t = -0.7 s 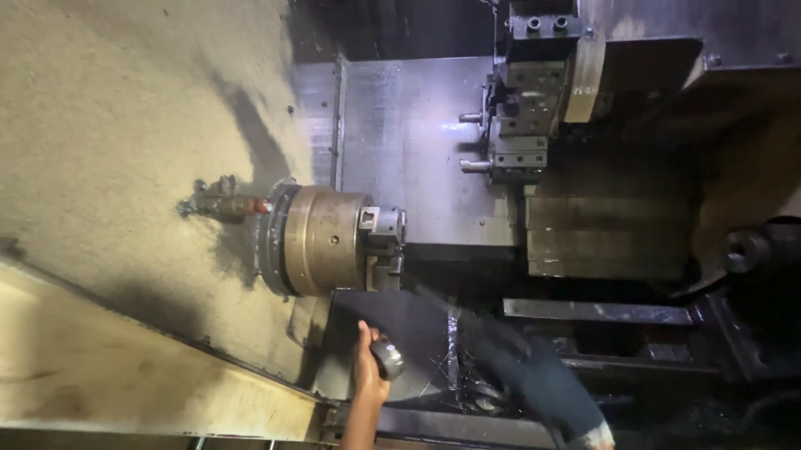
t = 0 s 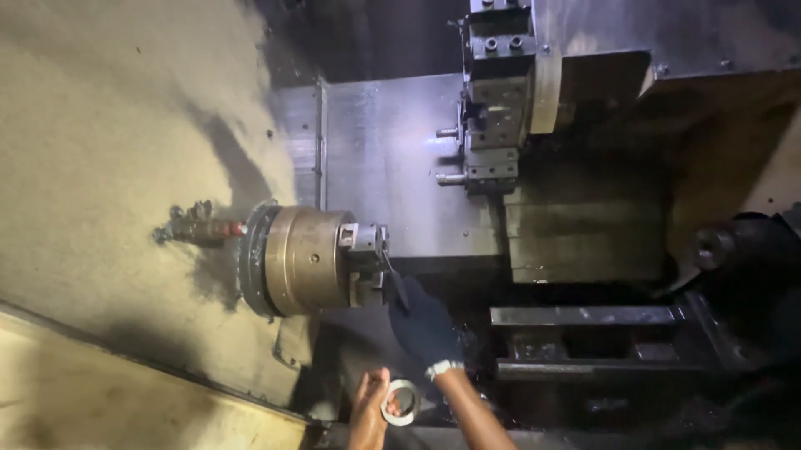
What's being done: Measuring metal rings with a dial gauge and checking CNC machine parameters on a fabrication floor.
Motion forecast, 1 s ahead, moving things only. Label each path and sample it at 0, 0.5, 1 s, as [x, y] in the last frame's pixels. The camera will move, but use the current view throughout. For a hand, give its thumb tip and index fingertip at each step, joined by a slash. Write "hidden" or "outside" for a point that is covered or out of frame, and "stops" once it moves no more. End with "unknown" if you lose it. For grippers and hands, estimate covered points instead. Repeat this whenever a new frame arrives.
shiny metal ring: [400, 402] [371, 426] [382, 415]
air blow gun with hose: [399, 288] [433, 298] [450, 290]
left hand: [381, 372]/[381, 377] [362, 404]/[354, 406] [381, 402]/[373, 397]
right hand: [394, 300]/[398, 282] [449, 308]/[448, 300] [444, 299]/[432, 281]

